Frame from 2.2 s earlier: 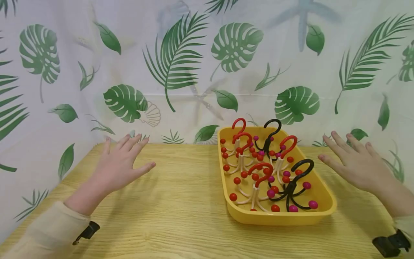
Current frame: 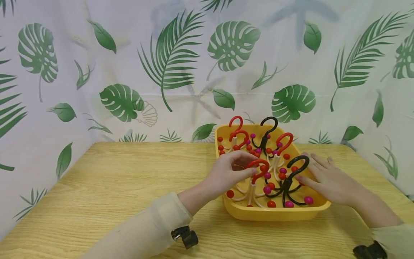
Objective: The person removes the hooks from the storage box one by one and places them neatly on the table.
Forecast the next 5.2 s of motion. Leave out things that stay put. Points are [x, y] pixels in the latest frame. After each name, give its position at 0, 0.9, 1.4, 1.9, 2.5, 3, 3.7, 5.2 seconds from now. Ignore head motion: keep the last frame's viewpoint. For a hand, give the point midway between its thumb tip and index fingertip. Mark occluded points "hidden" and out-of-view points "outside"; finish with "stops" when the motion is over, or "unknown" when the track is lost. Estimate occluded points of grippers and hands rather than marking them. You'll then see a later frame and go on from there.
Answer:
cream multi-prong hanger with red hook: [252, 188] [254, 195] [238, 177] [201, 153] [195, 142] [197, 139] [201, 140] [201, 145]
left hand: [260, 163] [265, 171] [249, 146] [212, 125] [203, 121] [203, 118] [206, 119] [289, 166]
right hand: [296, 164] [296, 174] [297, 170] [294, 166] stops

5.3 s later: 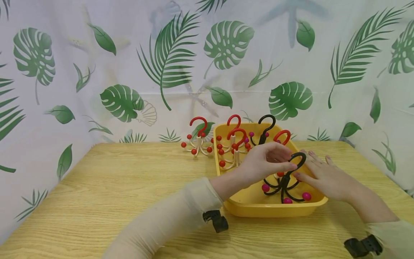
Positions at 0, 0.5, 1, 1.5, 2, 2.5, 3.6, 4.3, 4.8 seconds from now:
black multi-prong hanger with pink beads: [285, 180] [285, 180] [284, 180] [289, 178] [286, 173] [286, 175] [252, 155] [196, 136] [174, 135]
left hand: [292, 158] [293, 154] [293, 158] [297, 152] [292, 147] [289, 149] [258, 125] [203, 108] [180, 111]

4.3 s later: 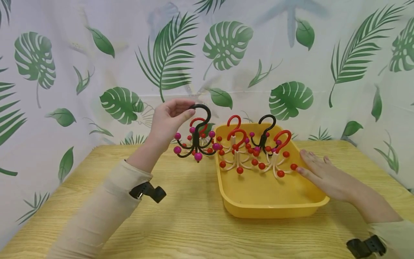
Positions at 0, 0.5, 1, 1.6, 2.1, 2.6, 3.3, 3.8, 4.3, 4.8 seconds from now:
black multi-prong hanger with pink beads: [196, 137] [174, 136] [164, 139] [163, 142] stops
left hand: [202, 109] [179, 112] [170, 118] [169, 121] [169, 123] [172, 118] [228, 121] [241, 136] [245, 135] [248, 130]

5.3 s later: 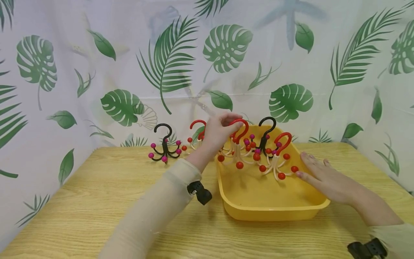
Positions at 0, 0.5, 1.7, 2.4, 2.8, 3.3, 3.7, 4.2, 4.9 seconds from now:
cream multi-prong hanger with red hook: [236, 147] [212, 143] [167, 165] [161, 170] stops
left hand: [245, 121] [221, 117] [177, 138] [168, 144] [168, 146] [168, 143] [182, 125] [245, 135] [282, 126]

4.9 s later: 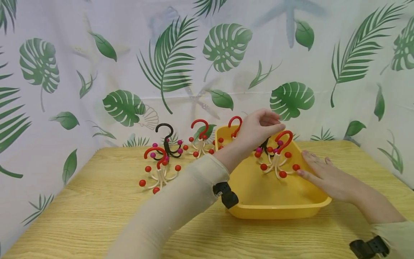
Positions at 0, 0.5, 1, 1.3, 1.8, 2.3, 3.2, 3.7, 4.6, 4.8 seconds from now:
cream multi-prong hanger with red hook: [276, 157] [276, 157] [276, 157] [274, 154] [262, 136] [224, 141] [196, 159] [200, 165] stops
left hand: [282, 124] [287, 130] [285, 136] [284, 129] [271, 110] [234, 113] [205, 136] [208, 142] [207, 140] [213, 132]

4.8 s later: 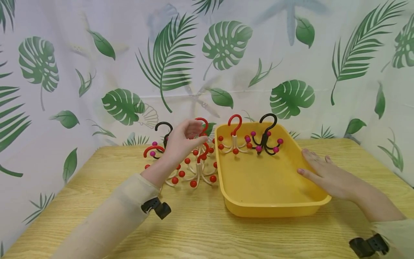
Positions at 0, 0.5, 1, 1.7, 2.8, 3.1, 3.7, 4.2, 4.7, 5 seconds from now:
cream multi-prong hanger with red hook: [234, 138] [234, 138] [234, 138] [235, 138] [240, 144] [240, 140] [228, 143] [182, 140] [124, 119] [120, 125]
left hand: [212, 131] [235, 121] [243, 121] [240, 126] [246, 126] [250, 122] [242, 111] [192, 107] [131, 90] [127, 102]

